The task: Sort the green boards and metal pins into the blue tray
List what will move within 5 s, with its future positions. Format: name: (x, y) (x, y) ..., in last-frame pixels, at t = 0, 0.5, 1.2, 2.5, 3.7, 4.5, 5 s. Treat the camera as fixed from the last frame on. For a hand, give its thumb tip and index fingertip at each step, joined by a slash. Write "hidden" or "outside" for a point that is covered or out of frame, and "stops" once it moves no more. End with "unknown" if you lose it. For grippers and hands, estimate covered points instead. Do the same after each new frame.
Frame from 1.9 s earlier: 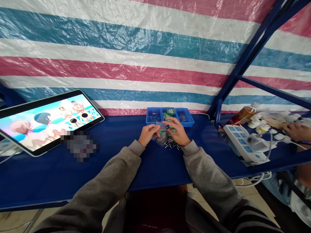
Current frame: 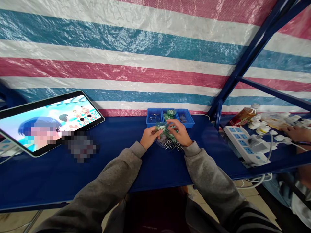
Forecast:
pile of metal pins and green boards: (172, 143) (172, 143) (172, 143) (172, 143) (172, 139) (167, 135) (168, 136)
left hand: (164, 131)/(161, 134) (164, 130)/(160, 136) (162, 128)/(161, 129) (161, 127)/(160, 131) (169, 151)/(168, 131) (166, 144)/(166, 130) (167, 145)/(167, 131)
right hand: (168, 128)/(165, 123) (166, 128)/(165, 128) (165, 128)/(167, 130) (166, 127)/(167, 129) (174, 147)/(179, 130) (167, 141)/(171, 127) (167, 142)/(171, 129)

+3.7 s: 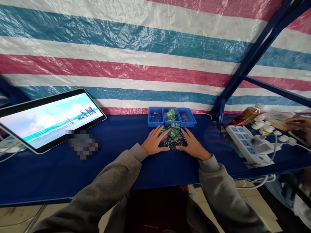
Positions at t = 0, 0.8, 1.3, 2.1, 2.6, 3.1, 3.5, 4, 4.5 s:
thin metal pin: hidden hidden hidden hidden hidden hidden (168, 121) (166, 125) (165, 127)
left hand: (170, 150)/(170, 130) (167, 143)/(167, 129) (168, 144)/(168, 130) (166, 144)/(163, 143) (166, 143)/(164, 141) (167, 140)/(166, 136) (166, 124)/(165, 119) (164, 127)/(164, 126) (162, 125)/(163, 128)
right hand: (175, 146)/(180, 129) (168, 140)/(173, 126) (169, 141)/(172, 128) (171, 140)/(172, 141) (173, 137)/(173, 138) (176, 134)/(175, 136) (173, 117)/(174, 120) (169, 123)/(169, 126) (167, 126)/(167, 127)

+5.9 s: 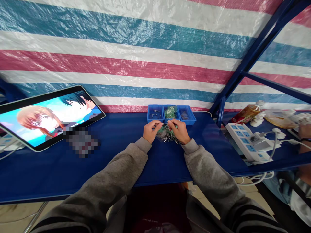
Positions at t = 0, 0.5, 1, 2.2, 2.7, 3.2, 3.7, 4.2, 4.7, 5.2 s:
left hand: (162, 123)/(162, 125) (164, 124)/(163, 124) (163, 124)/(165, 124) (163, 123)/(161, 124) (162, 122)/(163, 122) (158, 113)/(159, 106) (161, 132)/(162, 129) (155, 121)/(157, 121) (156, 121)/(157, 121) (161, 123)/(157, 117)
right hand: (167, 122)/(168, 127) (166, 123)/(167, 126) (170, 119)/(168, 119) (167, 121)/(166, 125) (171, 119)/(169, 123) (173, 118)/(169, 122) (169, 125)/(168, 127) (167, 123)/(167, 124) (163, 127)/(165, 130) (167, 124)/(165, 125)

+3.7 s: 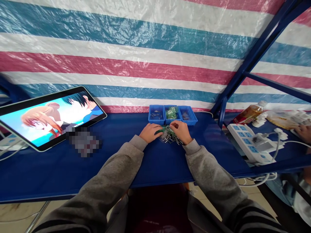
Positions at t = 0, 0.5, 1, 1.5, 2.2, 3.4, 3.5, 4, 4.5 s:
small green circuit board: (161, 131) (159, 126) (161, 126) (163, 125) stops
left hand: (162, 133)/(163, 130) (156, 122)/(158, 121) (157, 121)/(158, 121) (163, 124)/(158, 117) (163, 124)/(160, 129) (159, 121)/(161, 124) (162, 124)/(162, 126) (159, 120)/(160, 123) (161, 123)/(160, 119)
right hand: (170, 126)/(170, 127) (169, 124)/(168, 124) (164, 127)/(166, 130) (168, 124)/(166, 125) (171, 122)/(167, 119) (168, 126)/(165, 126) (169, 124)/(168, 124) (169, 125)/(166, 125) (172, 122)/(166, 122)

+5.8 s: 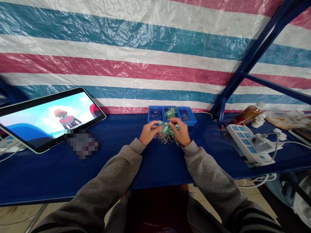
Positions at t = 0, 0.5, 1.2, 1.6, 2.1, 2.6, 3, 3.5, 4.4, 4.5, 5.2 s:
small green circuit board: (165, 126) (164, 124) (163, 125) (170, 115) stops
small clear plastic bag: hidden hidden hidden hidden hidden (162, 135) (162, 133) (162, 130) (164, 129) (163, 127) (163, 129)
left hand: (163, 127)/(163, 125) (158, 125)/(162, 124) (157, 120)/(157, 122) (158, 121)/(159, 125) (158, 122)/(159, 126) (164, 141)/(164, 135) (161, 132)/(163, 132) (161, 126)/(162, 124) (164, 128)/(163, 129) (162, 125)/(160, 120) (161, 125)/(161, 124)
right hand: (170, 123)/(168, 121) (168, 124)/(168, 125) (167, 127)/(162, 125) (175, 116)/(171, 114) (175, 120)/(171, 116) (173, 120)/(171, 118) (172, 121)/(169, 121) (164, 127)/(164, 130) (168, 126)/(165, 121) (169, 127)/(164, 122) (168, 128)/(163, 125)

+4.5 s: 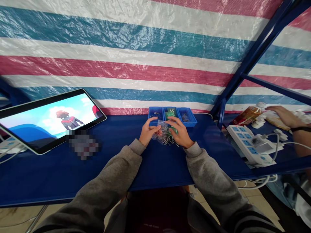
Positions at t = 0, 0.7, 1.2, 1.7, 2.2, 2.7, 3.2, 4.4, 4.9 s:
small clear plastic bag: (163, 127) (163, 130) (166, 128) (182, 117) stops
small clear plastic bag: hidden hidden (161, 136) (161, 136) (161, 134) (162, 132) (163, 131) (163, 128) (163, 132)
left hand: (162, 126)/(160, 120) (162, 126)/(161, 124) (157, 123)/(159, 126) (161, 135)/(160, 131) (159, 130)/(160, 130) (161, 127)/(161, 127) (163, 128)/(161, 122) (162, 128)/(161, 122) (162, 126)/(163, 131)
right hand: (169, 128)/(164, 123) (168, 129)/(163, 125) (168, 127)/(170, 129) (177, 121)/(177, 120) (172, 123)/(171, 124) (165, 128)/(165, 130) (167, 129)/(164, 128) (168, 127)/(165, 123) (167, 127)/(163, 127)

